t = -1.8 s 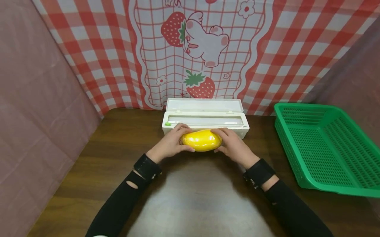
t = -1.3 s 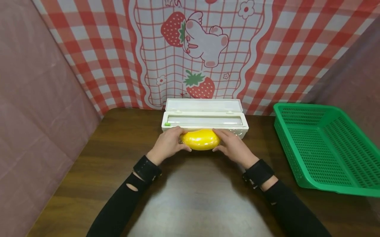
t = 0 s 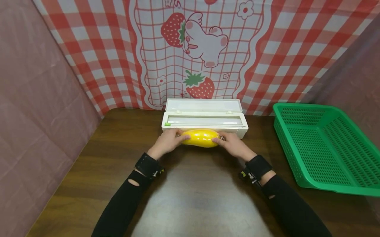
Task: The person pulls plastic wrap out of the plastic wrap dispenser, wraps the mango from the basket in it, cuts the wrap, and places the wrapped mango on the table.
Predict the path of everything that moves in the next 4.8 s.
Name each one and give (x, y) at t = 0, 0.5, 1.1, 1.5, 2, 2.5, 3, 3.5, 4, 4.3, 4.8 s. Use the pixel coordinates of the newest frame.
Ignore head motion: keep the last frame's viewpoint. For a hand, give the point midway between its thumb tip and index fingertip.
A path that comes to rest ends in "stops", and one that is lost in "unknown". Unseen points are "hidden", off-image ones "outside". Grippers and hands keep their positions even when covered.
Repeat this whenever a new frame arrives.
left hand: (191, 137) (190, 137) (191, 137) (191, 137) (189, 137) (189, 136) (187, 138) (178, 122) stops
right hand: (217, 140) (218, 140) (220, 141) (218, 139) (217, 139) (221, 141) (220, 135) (186, 125) (168, 125) (169, 126) (175, 125)

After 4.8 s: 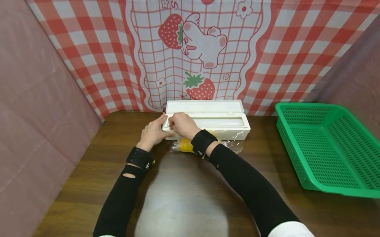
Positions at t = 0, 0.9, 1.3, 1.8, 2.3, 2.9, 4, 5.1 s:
green slide cutter: hidden (181, 127) (184, 127) (205, 126) (224, 127) (230, 126) (246, 127) hidden
left hand: (175, 123) (175, 124) (176, 124) (176, 122) (176, 123) (176, 122) (178, 126) (182, 133)
right hand: (175, 127) (184, 127) (186, 126) (205, 126) (225, 127) (230, 127) (242, 127) (231, 133)

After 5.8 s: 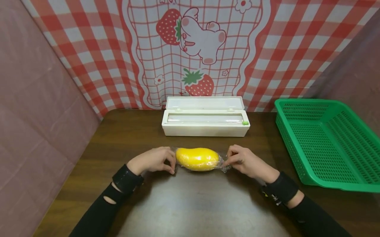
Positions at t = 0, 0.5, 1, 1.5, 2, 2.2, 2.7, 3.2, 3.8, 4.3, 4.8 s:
yellow mango: (198, 159) (199, 160) (199, 157) (201, 159) (202, 161) (204, 160) (206, 149) (206, 144) (208, 135) (205, 136) (206, 138)
clear plastic wrap sheet: (200, 159) (199, 161) (199, 158) (202, 159) (206, 161) (204, 160) (206, 149) (206, 144) (208, 134) (205, 136) (206, 138)
left hand: (178, 171) (180, 168) (178, 153) (210, 155) (208, 161) (207, 161) (213, 151) (203, 134) (191, 118) (187, 121) (191, 120)
right hand: (229, 165) (225, 168) (225, 167) (226, 165) (222, 152) (212, 159) (211, 151) (213, 145) (226, 118) (225, 120) (225, 123)

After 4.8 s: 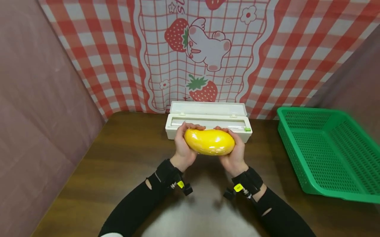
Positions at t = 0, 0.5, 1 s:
yellow mango: (209, 142) (209, 149) (208, 166)
clear plastic wrap sheet: (209, 142) (209, 149) (208, 166)
left hand: (195, 124) (201, 145) (201, 167)
right hand: (229, 128) (227, 140) (220, 162)

